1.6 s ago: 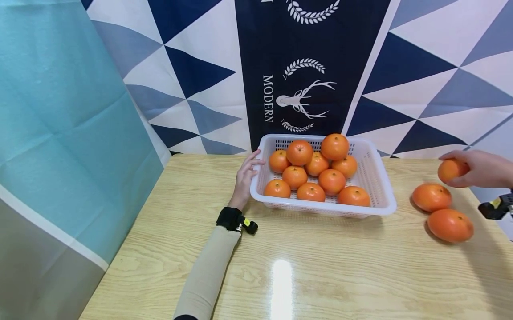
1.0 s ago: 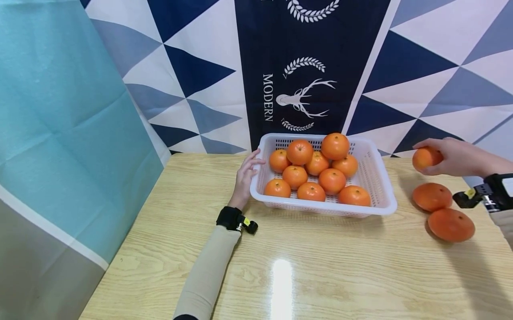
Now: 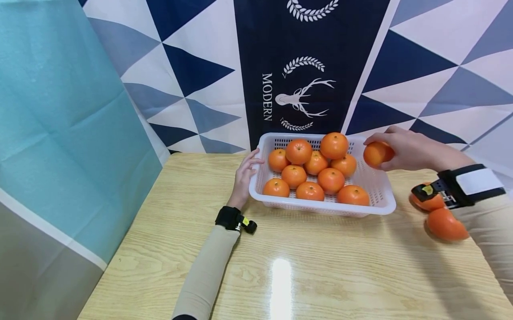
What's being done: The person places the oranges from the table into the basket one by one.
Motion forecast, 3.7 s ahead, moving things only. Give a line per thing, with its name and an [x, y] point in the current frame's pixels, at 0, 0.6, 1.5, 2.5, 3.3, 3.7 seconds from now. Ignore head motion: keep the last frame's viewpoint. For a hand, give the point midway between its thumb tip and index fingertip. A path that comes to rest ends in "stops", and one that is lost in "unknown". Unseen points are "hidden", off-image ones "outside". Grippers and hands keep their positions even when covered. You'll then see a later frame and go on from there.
orange: [378, 156] [354, 154] [321, 161] [314, 170] stops
right hand: [383, 157] [358, 157] [325, 163] [315, 172] [318, 163] [325, 161]

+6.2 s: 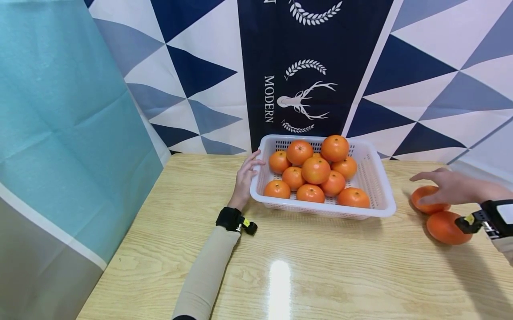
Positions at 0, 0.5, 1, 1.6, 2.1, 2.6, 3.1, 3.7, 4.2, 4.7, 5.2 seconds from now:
orange: [430, 199] [429, 199] [429, 199] [429, 197] [431, 184] [424, 174] [404, 168] [368, 162] [335, 159] [310, 161] [295, 172]
right hand: [426, 192] [425, 199] [426, 200] [427, 198] [429, 184] [422, 175] [403, 170] [368, 166] [336, 163] [310, 165] [296, 176]

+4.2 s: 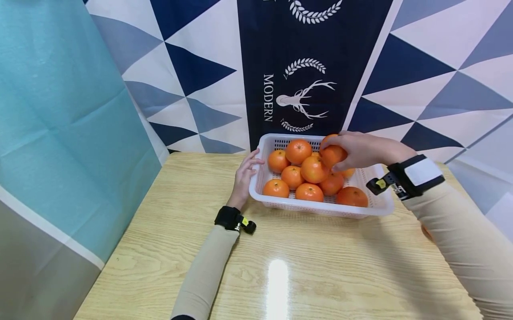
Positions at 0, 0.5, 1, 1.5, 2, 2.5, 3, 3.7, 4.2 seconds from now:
orange: [334, 158] [309, 160] [294, 171] [290, 184] stops
right hand: [335, 162] [309, 164] [295, 175] [291, 189] [291, 195] [290, 192] [293, 185] [317, 178] [353, 176]

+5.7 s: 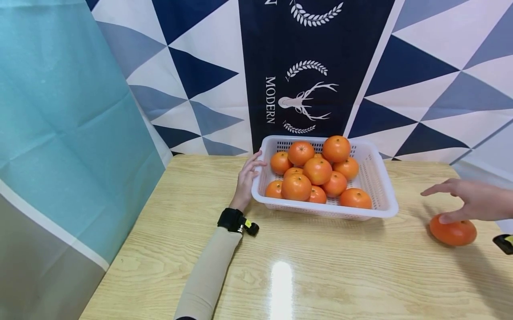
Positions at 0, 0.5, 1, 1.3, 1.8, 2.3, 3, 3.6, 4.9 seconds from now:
orange: [453, 229] [453, 229] [452, 229] [452, 229] [454, 214] [457, 199] [410, 171] [370, 166] [357, 175]
right hand: [442, 208] [441, 222] [441, 229] [440, 230] unknown

